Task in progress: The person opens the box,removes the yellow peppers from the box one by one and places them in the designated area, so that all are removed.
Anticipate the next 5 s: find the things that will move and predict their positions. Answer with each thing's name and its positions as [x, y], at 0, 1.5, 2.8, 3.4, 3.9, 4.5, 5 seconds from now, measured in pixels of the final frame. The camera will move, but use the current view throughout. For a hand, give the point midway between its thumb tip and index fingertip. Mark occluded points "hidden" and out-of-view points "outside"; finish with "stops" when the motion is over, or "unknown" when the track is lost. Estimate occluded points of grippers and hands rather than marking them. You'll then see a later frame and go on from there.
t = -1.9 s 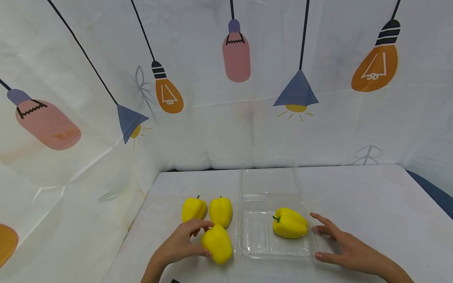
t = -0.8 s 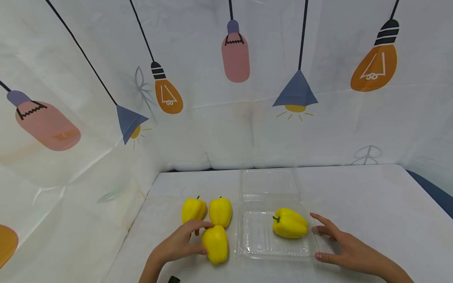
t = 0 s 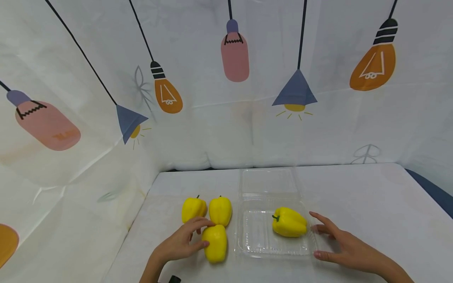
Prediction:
left hand: [212, 237] [221, 223] [250, 218] [261, 218] [271, 220] [280, 222] [285, 225]

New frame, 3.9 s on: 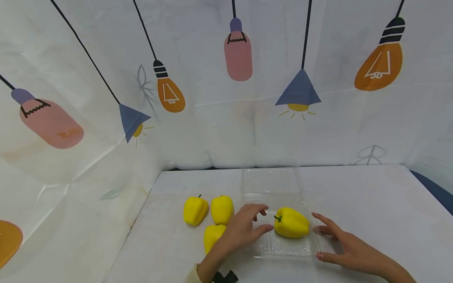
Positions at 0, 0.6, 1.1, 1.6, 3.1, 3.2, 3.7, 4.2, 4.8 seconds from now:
left hand: [273, 221] [282, 223] [287, 226] [289, 225] [289, 220] stops

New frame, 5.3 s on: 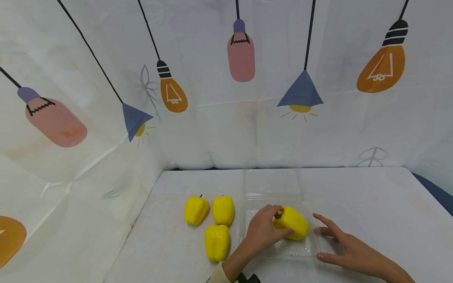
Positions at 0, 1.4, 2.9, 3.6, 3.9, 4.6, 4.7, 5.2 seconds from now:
yellow bell pepper: [292, 223] [294, 226] [296, 228] [293, 228] [290, 227] [282, 224] [280, 224] [272, 221]
left hand: [292, 225] [296, 225] [297, 225] [295, 224] [292, 223] [281, 221] [279, 220] [271, 217]

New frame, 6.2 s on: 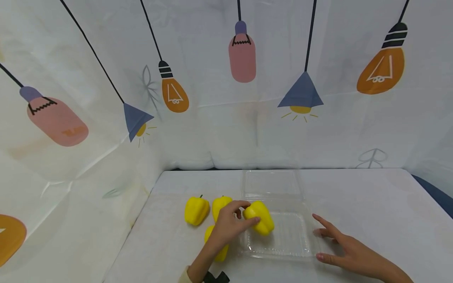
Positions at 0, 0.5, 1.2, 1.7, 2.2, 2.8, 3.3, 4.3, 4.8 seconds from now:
yellow bell pepper: [259, 218] [252, 216] [235, 213] [225, 214] [214, 213] [202, 214] [196, 220] [188, 237] [191, 242]
left hand: [257, 215] [247, 213] [231, 211] [219, 211] [207, 210] [196, 212] [188, 217] [182, 233] [185, 238]

